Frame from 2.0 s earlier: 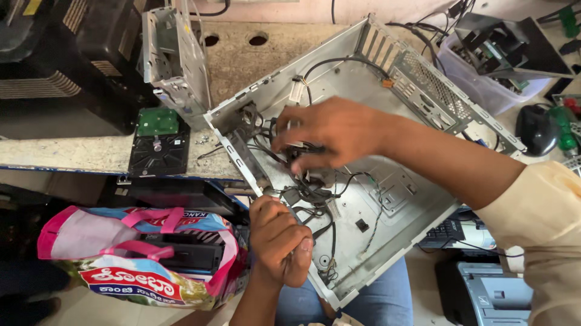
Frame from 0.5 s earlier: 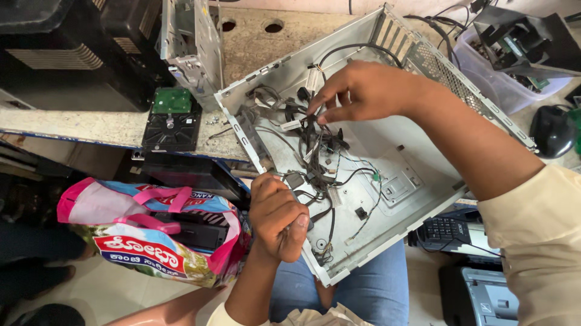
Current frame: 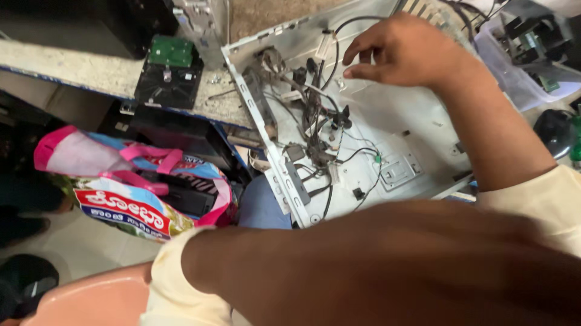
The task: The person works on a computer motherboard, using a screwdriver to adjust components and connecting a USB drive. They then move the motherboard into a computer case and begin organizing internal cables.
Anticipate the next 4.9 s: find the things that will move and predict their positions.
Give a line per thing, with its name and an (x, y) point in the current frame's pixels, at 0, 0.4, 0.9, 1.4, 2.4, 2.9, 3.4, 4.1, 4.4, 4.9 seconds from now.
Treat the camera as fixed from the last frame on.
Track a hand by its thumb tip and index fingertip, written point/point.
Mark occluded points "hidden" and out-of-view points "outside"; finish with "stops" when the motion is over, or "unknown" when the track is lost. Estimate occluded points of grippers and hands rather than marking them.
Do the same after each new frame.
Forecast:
open gray metal computer case: (359, 113) (349, 128) (348, 128) (351, 124) (348, 126) (356, 121) (358, 122) (370, 114) (367, 111) (378, 118)
black cable with blue VGA plug: (496, 137) (496, 137) (496, 137) (496, 137) (496, 137) (496, 137) (496, 137) (496, 137) (496, 137) (518, 137)
left hand: (411, 285)/(427, 247) (489, 244)/(486, 202) (475, 205)/(464, 165) (266, 83)/(276, 79) (254, 84)/(259, 97) (259, 81)/(264, 95) (263, 75)/(267, 90) (277, 76)/(280, 86) (275, 71)/(278, 82) (294, 151)/(298, 132)
right hand: (350, 77)/(352, 62) (347, 84)/(349, 68) (349, 84)/(351, 68) (347, 74)/(352, 55) (348, 133)/(340, 126) (341, 164)/(343, 157) (402, 144)/(402, 132) (571, 155)/(580, 155) (503, 161)/(526, 147) (520, 150)/(533, 138)

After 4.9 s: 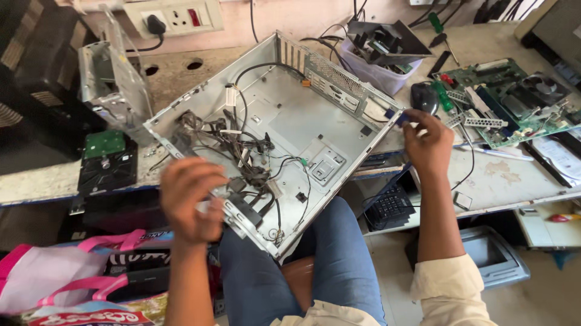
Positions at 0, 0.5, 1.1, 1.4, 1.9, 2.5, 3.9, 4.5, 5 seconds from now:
open gray metal computer case: (277, 143) (278, 141) (275, 193) (252, 219) (231, 210) (281, 129) (267, 100) (270, 101) (267, 108)
black cable with blue VGA plug: (398, 117) (377, 117) stops
left hand: (220, 193)/(222, 179) (164, 130)/(134, 116) (171, 243)/(124, 227) (155, 305)/(94, 306) (159, 303)/(102, 315) (232, 216)/(183, 206) (223, 156)/(214, 151) (220, 149)/(197, 160) (223, 148)/(198, 161)
right hand: (406, 125)/(408, 114) (334, 184)/(368, 153) (371, 227)/(368, 214) (360, 235)/(354, 221) (336, 191)/(329, 182) (366, 111)/(356, 107) (372, 73)/(351, 63) (324, 168)/(369, 130) (328, 149)/(363, 125)

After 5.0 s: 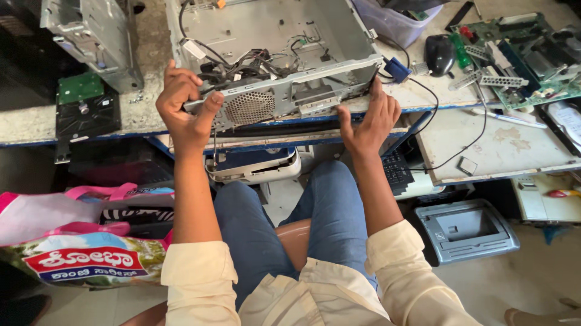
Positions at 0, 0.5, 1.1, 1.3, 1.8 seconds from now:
left hand: (221, 92)/(195, 107) (218, 93)/(191, 107) (165, 96)/(194, 103) (157, 103)/(193, 106) (173, 100)/(197, 107)
right hand: (337, 105)/(378, 78) (350, 105)/(377, 80) (349, 102)/(375, 77) (350, 105)/(376, 80) (352, 109)/(364, 90)

